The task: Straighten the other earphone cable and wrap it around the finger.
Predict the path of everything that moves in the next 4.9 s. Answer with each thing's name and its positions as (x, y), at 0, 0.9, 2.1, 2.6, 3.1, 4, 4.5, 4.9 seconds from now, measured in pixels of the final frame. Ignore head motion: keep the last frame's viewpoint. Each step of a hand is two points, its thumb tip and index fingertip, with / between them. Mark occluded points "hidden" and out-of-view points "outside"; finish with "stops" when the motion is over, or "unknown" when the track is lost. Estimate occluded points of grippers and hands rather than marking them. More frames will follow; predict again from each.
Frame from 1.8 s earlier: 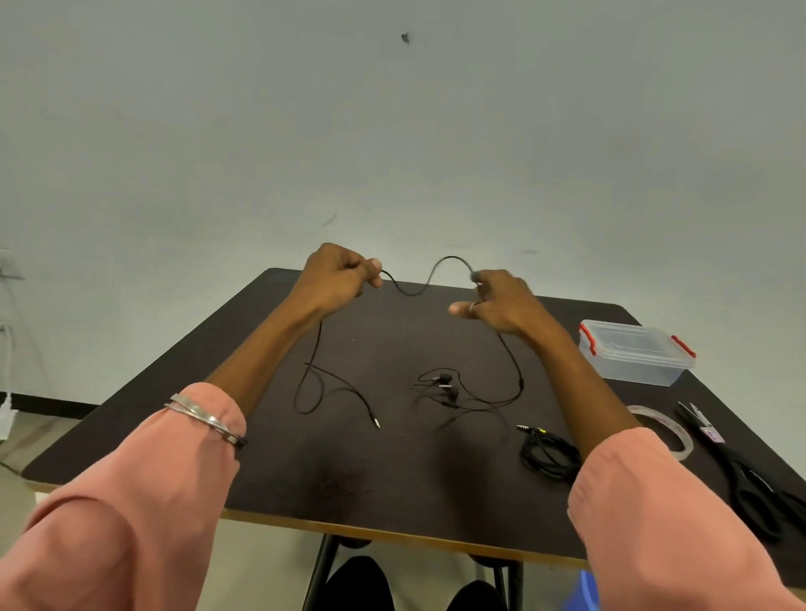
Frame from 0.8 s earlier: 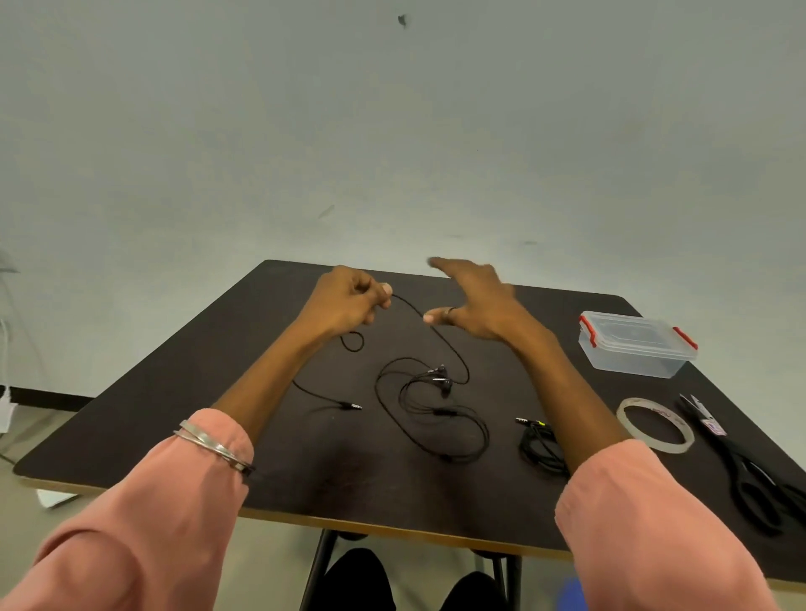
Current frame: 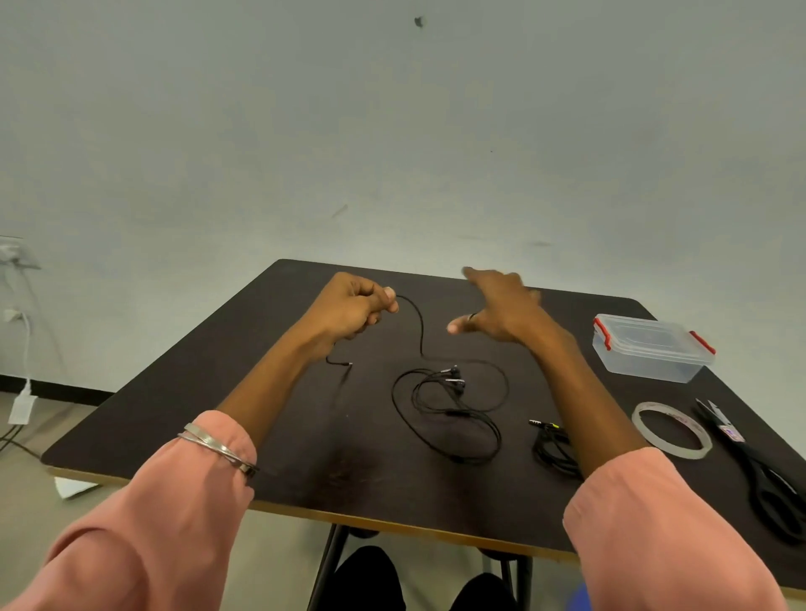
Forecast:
black wired earphones: (438, 388) (438, 393) (426, 401) (437, 391) (439, 400) (432, 397) (422, 382) (390, 369)
left hand: (394, 286)/(397, 312) (400, 308)/(414, 331) (406, 321)/(411, 296) (423, 353)/(434, 322) (442, 377)/(462, 338) (422, 359)/(448, 339) (398, 306)/(427, 299) (365, 302)/(376, 297)
right hand: (451, 324)/(468, 280) (413, 328)/(401, 287) (418, 371)/(411, 382) (428, 324)/(431, 333) (431, 302)/(437, 311) (431, 332)/(432, 333) (429, 335)/(420, 334) (410, 382)/(389, 377)

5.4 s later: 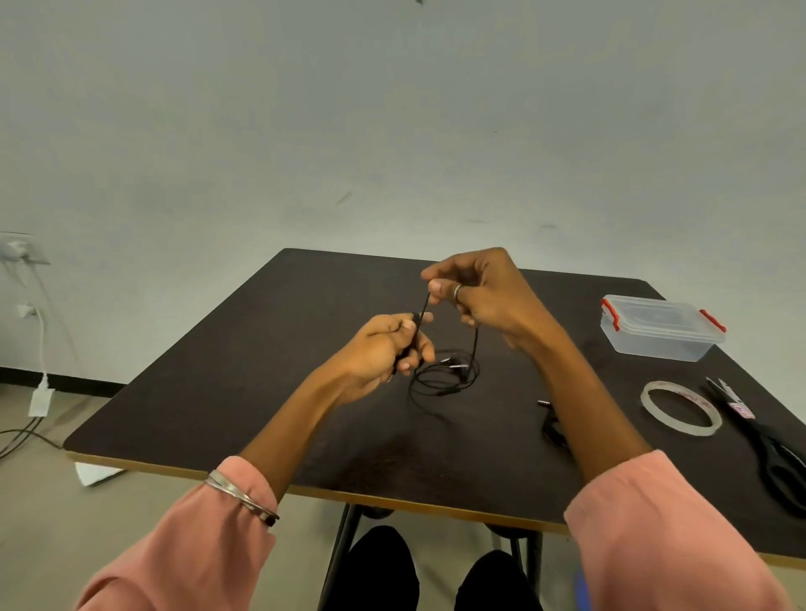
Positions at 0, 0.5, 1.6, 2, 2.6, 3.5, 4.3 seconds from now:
black wired earphones: (431, 353) (428, 347) (420, 341) (410, 325) (385, 332) (434, 354) (382, 339)
left hand: (410, 320)/(432, 320) (414, 316)/(445, 313) (412, 341)/(439, 341) (401, 302)/(436, 293) (369, 286)/(379, 279) (429, 343)/(459, 346) (378, 290)/(389, 288)
right hand: (434, 284)/(426, 279) (438, 298)/(431, 301) (461, 269)/(450, 268) (445, 293)/(442, 307) (416, 370)/(406, 373) (440, 300)/(435, 297) (402, 376)/(409, 389)

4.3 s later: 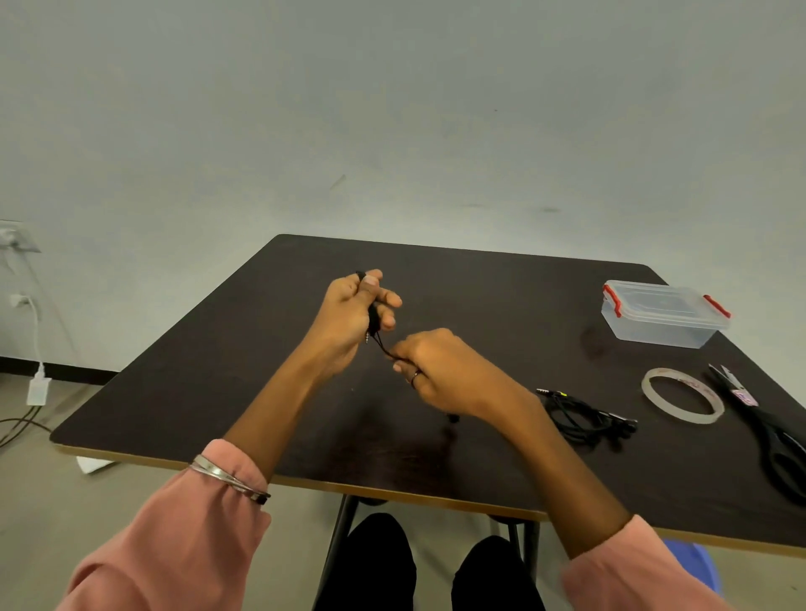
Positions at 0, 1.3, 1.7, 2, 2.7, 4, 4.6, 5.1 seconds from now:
black wired earphones: (377, 328) (422, 350) (440, 356) (436, 351) (444, 349) (444, 347) (446, 353) (480, 411)
left hand: (372, 276)/(383, 274) (417, 306)/(425, 340) (431, 331)/(434, 339) (421, 330)/(426, 323) (419, 326)/(425, 316) (422, 320)/(427, 313) (433, 318)/(435, 327) (472, 379)/(471, 379)
right hand: (397, 365)/(404, 378) (429, 336)/(418, 338) (448, 340)/(441, 340) (450, 336)/(438, 331) (453, 331)/(456, 305) (452, 330)/(449, 315) (474, 356)/(468, 333) (504, 403)/(500, 391)

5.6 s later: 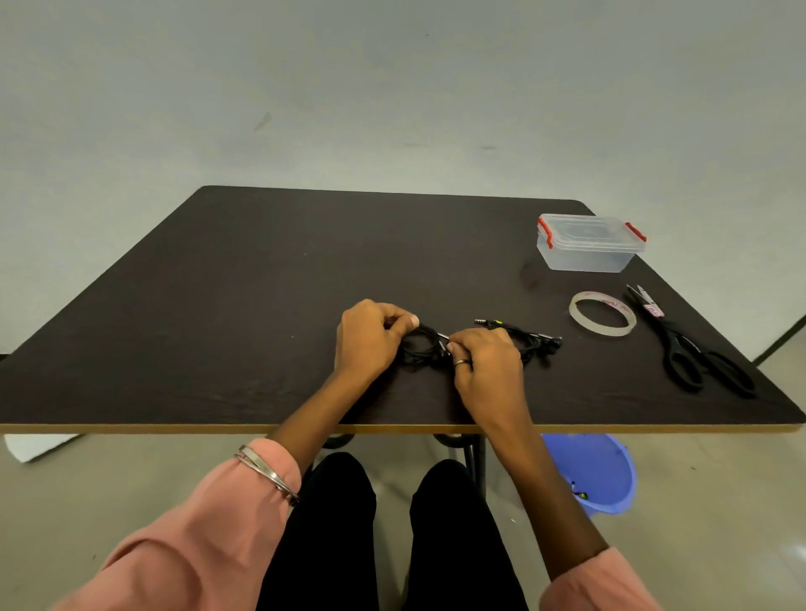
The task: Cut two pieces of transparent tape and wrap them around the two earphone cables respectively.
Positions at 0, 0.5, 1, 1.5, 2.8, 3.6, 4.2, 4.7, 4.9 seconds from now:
roll of transparent tape: (602, 314) (602, 314) (585, 304) (452, 266) (439, 274) (454, 276) (456, 274) (461, 272) (462, 268)
left hand: (413, 313)/(410, 313) (402, 282)/(408, 284) (508, 296)/(512, 287) (427, 263)/(429, 263) (424, 283)/(423, 279) (435, 273)/(437, 275) (435, 278)/(435, 273) (438, 277)/(441, 281) (440, 276)/(436, 283)
right hand: (456, 343)/(451, 342) (523, 300)/(518, 293) (595, 326)/(577, 325) (451, 274)/(442, 277) (451, 283)/(435, 286) (458, 278)/(445, 283) (455, 280)/(450, 282) (458, 283)/(450, 287) (453, 281)/(444, 284)

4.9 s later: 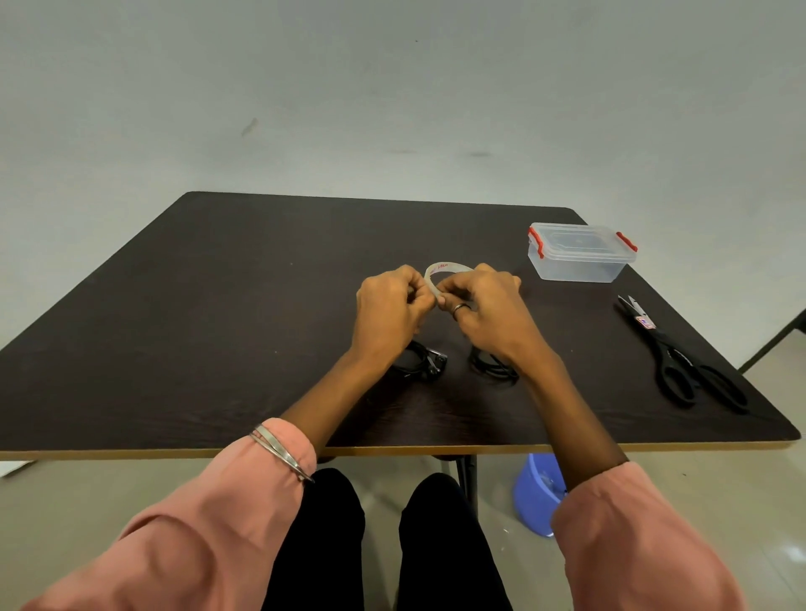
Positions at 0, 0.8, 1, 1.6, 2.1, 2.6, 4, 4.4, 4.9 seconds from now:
roll of transparent tape: (451, 282) (454, 282) (454, 291) (459, 294) (459, 295) (465, 281) (522, 283) (452, 309) (452, 309)
left hand: (428, 289)/(425, 296) (455, 298)/(451, 280) (442, 303)/(445, 298) (444, 307)/(448, 299) (434, 313)/(445, 309) (440, 295)/(436, 283) (445, 294)/(448, 292) (456, 303)/(455, 301) (467, 301)/(464, 302)
right hand: (442, 294)/(433, 297) (460, 296)/(439, 295) (457, 300)/(441, 308) (462, 304)/(444, 305) (450, 312)/(437, 303) (455, 292)/(446, 283) (541, 303)/(533, 296) (572, 320)/(568, 299) (676, 377)/(687, 371)

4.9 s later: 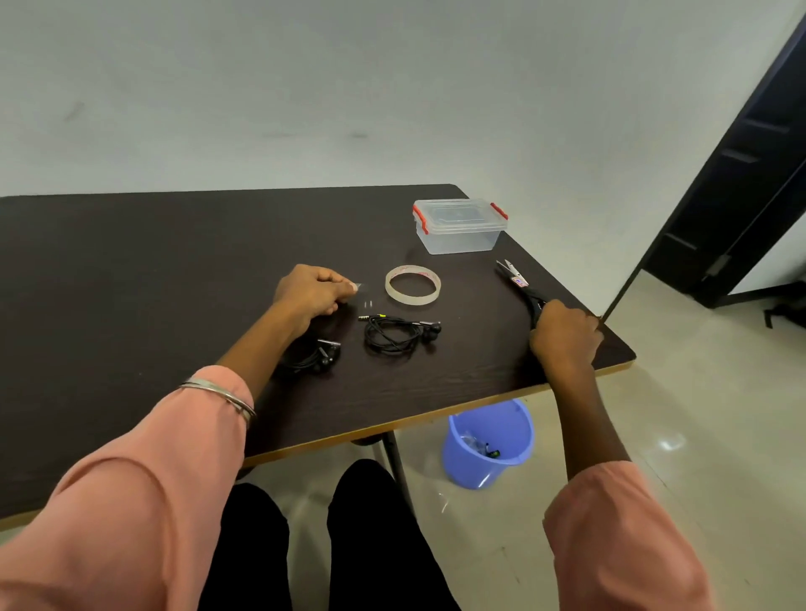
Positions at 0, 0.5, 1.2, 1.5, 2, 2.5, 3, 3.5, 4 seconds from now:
black-handled scissors: (536, 302) (497, 274) (355, 264) (344, 272) (328, 274) (333, 275) (332, 282) (375, 265) (433, 294)
piece of transparent tape: hidden hidden hidden hidden hidden hidden (268, 284) (257, 270) (281, 266)
left hand: (357, 284)/(354, 287) (346, 283)/(345, 285) (263, 276)/(266, 283) (264, 275)/(267, 281) (266, 277)/(271, 284) (267, 277)/(270, 282) (253, 278)/(257, 284) (255, 276)/(261, 278) (282, 270)/(290, 272)
right hand: (545, 326)/(554, 319) (499, 293)/(519, 285) (389, 300)/(389, 238) (378, 300)/(383, 247) (364, 286)/(368, 253) (375, 279)/(370, 253) (357, 319)/(375, 277) (387, 304)/(414, 284) (447, 321)/(462, 303)

